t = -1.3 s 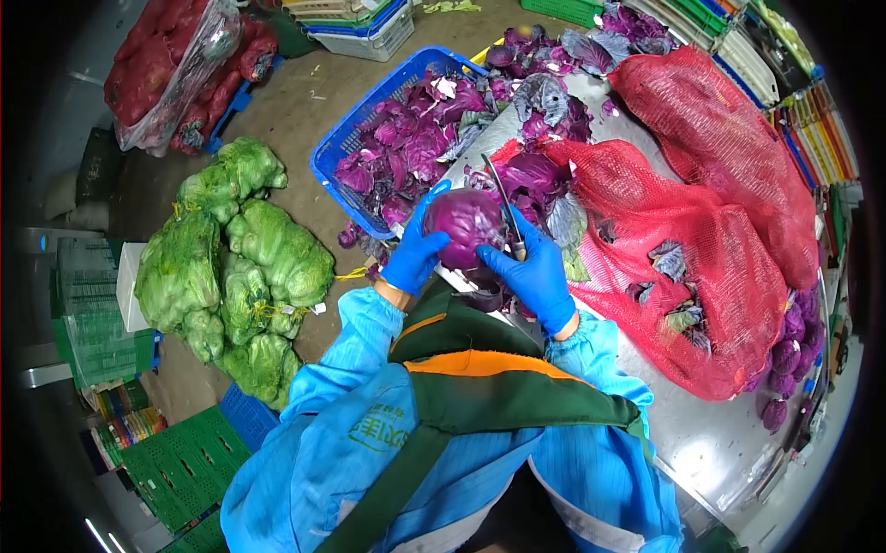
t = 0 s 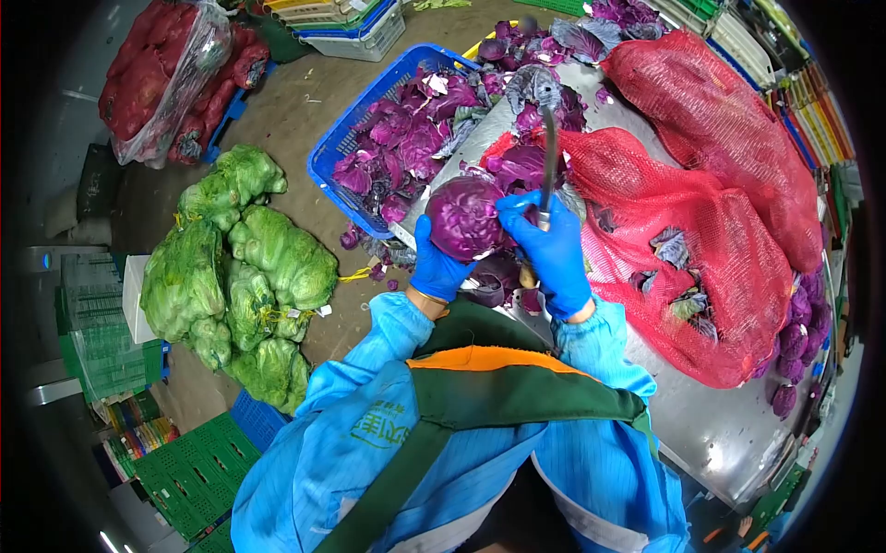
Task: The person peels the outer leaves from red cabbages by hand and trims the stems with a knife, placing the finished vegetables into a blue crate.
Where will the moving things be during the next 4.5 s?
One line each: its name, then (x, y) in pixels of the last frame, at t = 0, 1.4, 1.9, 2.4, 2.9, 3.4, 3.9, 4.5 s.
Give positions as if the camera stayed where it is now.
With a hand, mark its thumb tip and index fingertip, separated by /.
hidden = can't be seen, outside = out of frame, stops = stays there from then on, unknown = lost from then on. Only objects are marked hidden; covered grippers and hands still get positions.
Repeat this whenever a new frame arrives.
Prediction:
curved knife with wooden handle: (547, 187) (597, 165) (573, 219) (600, 232) (603, 225) (623, 234) (618, 225) (594, 239)
glossy purple cabbage: (467, 217) (500, 238) (503, 245) (518, 251) (531, 216) (538, 221) (534, 197) (537, 190)
left hand: (416, 211)/(459, 191) (451, 210)/(502, 205) (471, 235)/(508, 203) (483, 251)/(526, 199) (537, 259)/(542, 175) (534, 262)/(554, 184) (518, 193)/(534, 160) (532, 220)/(530, 118)
right hand: (507, 214)/(509, 206) (593, 182)/(596, 166) (545, 259)/(544, 236) (571, 251)/(568, 241) (556, 246)/(574, 221) (594, 238)/(594, 243) (583, 228)/(610, 200) (564, 227)/(568, 220)

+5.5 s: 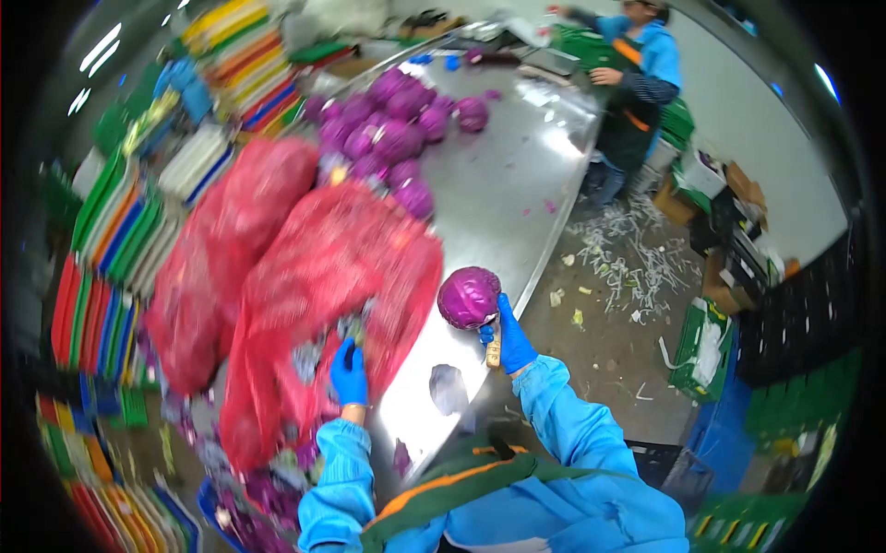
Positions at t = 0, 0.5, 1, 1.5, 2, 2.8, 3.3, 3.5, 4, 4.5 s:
curved knife with wooden handle: (491, 339) (487, 263) (309, 404) (273, 509) (312, 516) (309, 488) (293, 498) (297, 507) outside outside
glossy purple cabbage: (469, 297) (484, 189) (448, 151) (448, 151) (448, 151) hidden hidden hidden hidden hidden
red cabbage with grey outer leaves: (349, 332) (362, 330) (288, 441) (285, 545) (310, 522) (313, 516) (314, 525) (314, 532) (285, 543) (283, 547)
grey-blue cabbage end piece: hidden hidden hidden hidden hidden hidden outside (282, 539) stops
left hand: (361, 352)/(354, 339) (395, 314)/(386, 309) (318, 451)/(246, 440) (300, 545)/(264, 546) (329, 524)/(284, 524) (330, 522)/(281, 515) outside (315, 537)/(303, 539) (281, 548)/(275, 548) outside/(262, 550)
right hand: (503, 294)/(480, 306) (471, 266)/(489, 238) (308, 417)/(296, 397) (303, 519)/(268, 508) (330, 516)/(321, 512) (321, 489)/(318, 487) (301, 513)/(308, 505) (299, 517)/(312, 514) outside/(250, 543) outside/(239, 549)

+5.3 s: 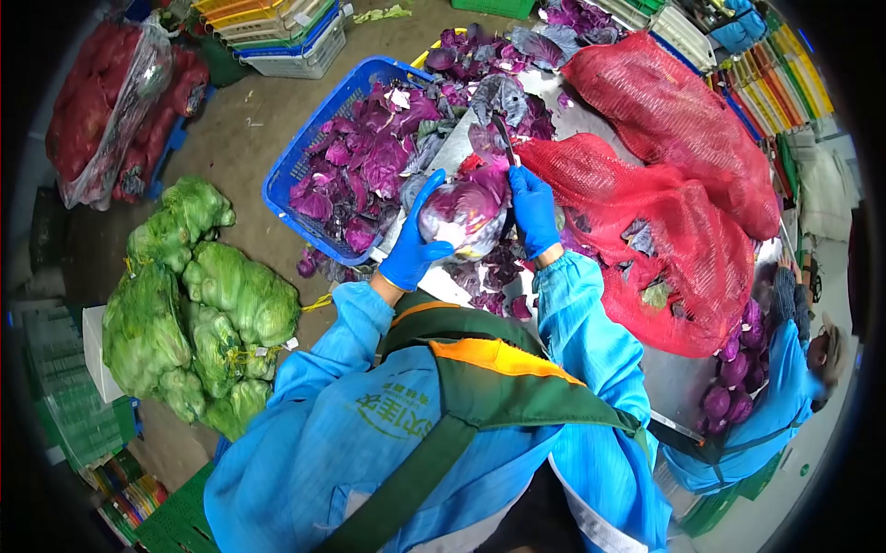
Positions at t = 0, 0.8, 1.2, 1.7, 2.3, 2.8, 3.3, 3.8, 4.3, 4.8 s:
curved knife with wooden handle: (511, 155) (489, 199) (540, 175) (531, 179) (492, 209) (512, 191) (539, 205) (520, 184) (545, 220) (568, 224)
red cabbage with grey outer leaves: (461, 218) (455, 198) (477, 217) (482, 218) (466, 202) (468, 218) (480, 230) (495, 260) (490, 239) (481, 265)
left hand: (458, 252)/(445, 178) (468, 225)/(433, 165) (481, 255)/(457, 177) (474, 230)/(463, 180) (480, 234)/(447, 170) (486, 248)/(452, 186) (480, 269)/(474, 187) (489, 291)/(498, 212) (478, 272)/(481, 196) (454, 255)/(475, 239)
right hand: (509, 171)/(503, 176) (489, 212)/(501, 171) (545, 192)/(560, 160) (529, 206)/(521, 189) (505, 228)/(511, 176) (505, 204)/(504, 184) (538, 235)/(544, 179) (528, 206)/(526, 191) (526, 247)/(525, 216) (541, 251)/(534, 231)

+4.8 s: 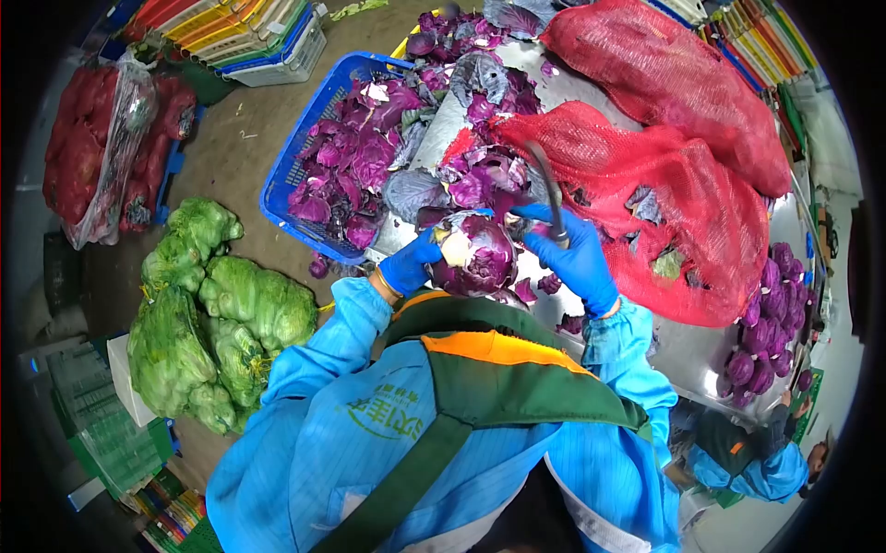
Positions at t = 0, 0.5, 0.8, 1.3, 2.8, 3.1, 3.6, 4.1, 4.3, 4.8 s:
curved knife with wooden handle: (554, 205) (507, 226) (503, 256) (538, 267) (538, 266) (584, 240) (606, 237) (554, 280) (609, 263) (557, 254)
red cabbage with grey outer leaves: (473, 254) (471, 274) (474, 282) (501, 283) (512, 289) (533, 292) (520, 275) (526, 290) (526, 290) (506, 269)
left hand: (442, 249)/(464, 228) (445, 254)/(472, 240) (459, 270)/(485, 243) (495, 317)/(509, 238) (506, 324)/(525, 240) (504, 335)/(535, 237) (524, 316)/(520, 225) (525, 328)/(540, 248) (520, 333)/(534, 247) (514, 294)/(503, 229)
right hand: (527, 237)/(519, 216) (507, 277)/(501, 242) (513, 284)/(503, 257) (547, 295)/(551, 235) (554, 300)/(553, 261) (582, 258)/(575, 239) (598, 259)/(595, 247) (548, 301)/(559, 292) (583, 264)/(589, 267) (524, 289)/(538, 256)

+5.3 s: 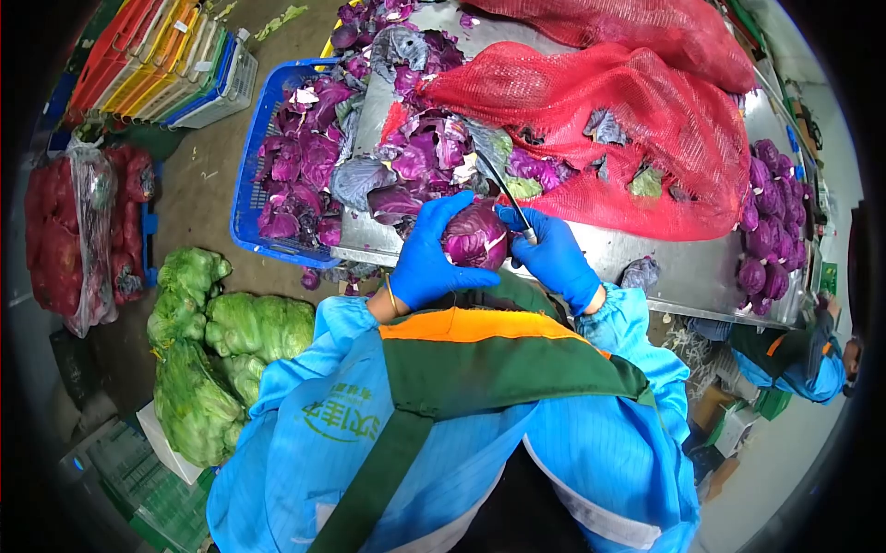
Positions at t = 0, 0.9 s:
red cabbage with grey outer leaves: (473, 238) (495, 237)
left hand: (493, 281)/(471, 196) (503, 288)/(479, 177)
right hand: (507, 243)/(502, 214) (503, 231)/(503, 193)

